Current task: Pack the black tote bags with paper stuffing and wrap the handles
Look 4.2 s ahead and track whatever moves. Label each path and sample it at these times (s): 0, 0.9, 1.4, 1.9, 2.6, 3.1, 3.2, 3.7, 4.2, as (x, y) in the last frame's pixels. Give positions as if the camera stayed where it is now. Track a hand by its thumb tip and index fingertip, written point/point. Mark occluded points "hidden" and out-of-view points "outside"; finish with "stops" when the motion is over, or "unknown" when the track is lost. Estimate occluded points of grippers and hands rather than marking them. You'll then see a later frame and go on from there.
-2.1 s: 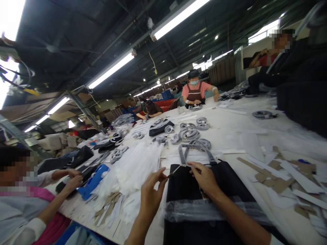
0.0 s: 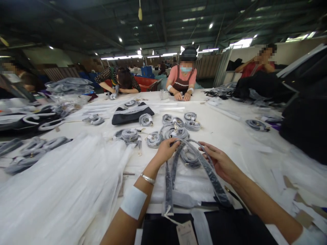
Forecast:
black tote bag with plastic band: (204, 229) (205, 225) (208, 228) (205, 224) (206, 228) (208, 220) (213, 222) (226, 241) outside
left hand: (179, 141)/(181, 142) (179, 137)/(180, 144) (176, 144)/(180, 137) (181, 141)/(181, 145) (182, 142)/(183, 137) (185, 137)/(188, 131) (187, 138)/(190, 129) (211, 147)/(208, 140) (205, 145)/(206, 137)
right hand: (203, 147)/(197, 144) (212, 144)/(205, 147) (206, 149)/(203, 145) (200, 163)/(193, 156) (199, 156)/(197, 152) (209, 148)/(199, 140) (211, 148)/(200, 139) (220, 160)/(215, 151) (194, 157)/(199, 161)

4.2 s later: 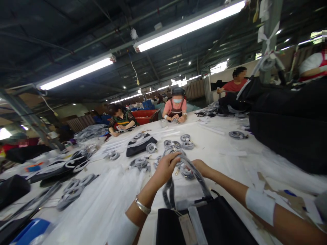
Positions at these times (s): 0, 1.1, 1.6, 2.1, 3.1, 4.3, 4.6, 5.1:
black tote bag with plastic band: (203, 223) outside outside outside outside stops
coiled plastic-wrapped shoulder strap: (187, 171) (198, 182) (179, 167) (178, 166) (198, 184) (198, 203) stops
left hand: (179, 157)/(182, 153) (204, 191)/(203, 178) (188, 188)/(188, 175) (186, 188)/(186, 176) (200, 211)/(199, 189) (204, 240)/(200, 217) (204, 243)/(199, 219) outside/(200, 219)
right hand: (184, 168)/(189, 171) (204, 206)/(195, 198) (178, 200)/(182, 195) (183, 199)/(186, 197) (206, 210)/(196, 206) (260, 208)/(261, 203) (259, 207)/(261, 202) (257, 207)/(258, 199)

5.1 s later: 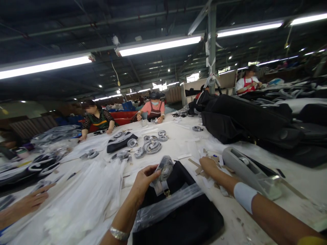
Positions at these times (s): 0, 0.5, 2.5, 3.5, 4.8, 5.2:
white and brown paper strip: hidden (198, 160) (159, 166) (164, 170) (163, 170) (161, 170)
left hand: (162, 171)/(162, 166) (162, 169)/(162, 164) (163, 176)/(151, 159) (163, 172)/(163, 168) (164, 174)/(162, 167) (162, 173)/(157, 167)
right hand: (199, 166)/(200, 162) (197, 162)/(199, 160) (166, 174)/(164, 171) (164, 171)/(163, 171) (170, 174)/(166, 170) (260, 166)/(263, 173)

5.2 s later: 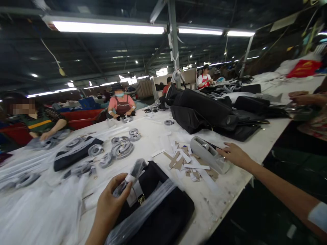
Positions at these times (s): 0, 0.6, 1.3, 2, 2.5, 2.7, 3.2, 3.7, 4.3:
coiled plastic-wrapped shoulder strap: (136, 170) (137, 169) (137, 171) (138, 173) (127, 186) (133, 182) (125, 162) stops
white and brown paper strip: (130, 179) (130, 178) (131, 180) (129, 183) (119, 183) (122, 181) hidden hidden hidden
piece of clear tape: hidden (228, 158) (167, 186) (134, 184) hidden hidden hidden hidden hidden
left hand: (132, 182)/(126, 176) (131, 182)/(126, 175) (132, 184)/(129, 176) (128, 190)/(124, 181) (124, 186)/(120, 173) (122, 182)/(118, 169) (92, 208)/(94, 198) (106, 220)/(109, 212) outside/(87, 227)
right hand: (217, 149)/(219, 154) (229, 158)/(228, 161) (165, 180)/(164, 161) (132, 183)/(143, 160) (128, 183)/(116, 184) (125, 176)/(118, 179) (137, 168)/(133, 165) (165, 177)/(168, 168) (180, 179)/(174, 168)

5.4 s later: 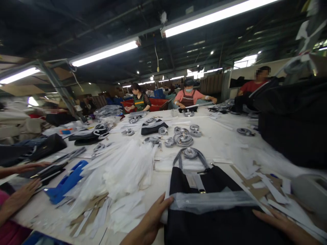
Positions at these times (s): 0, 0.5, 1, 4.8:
black tote bag with plastic band: (212, 208) (216, 169) (179, 117) (156, 126)
left hand: (173, 195)/(174, 190) (159, 171)/(160, 160) (143, 118)/(143, 114) unknown

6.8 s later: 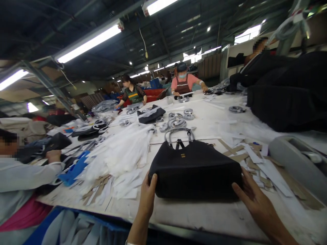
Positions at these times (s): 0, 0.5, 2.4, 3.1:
black tote bag with gold clasp: (194, 170) (195, 181) (201, 176) (194, 185)
left hand: (154, 174)/(155, 168) (151, 178)/(155, 179) unknown

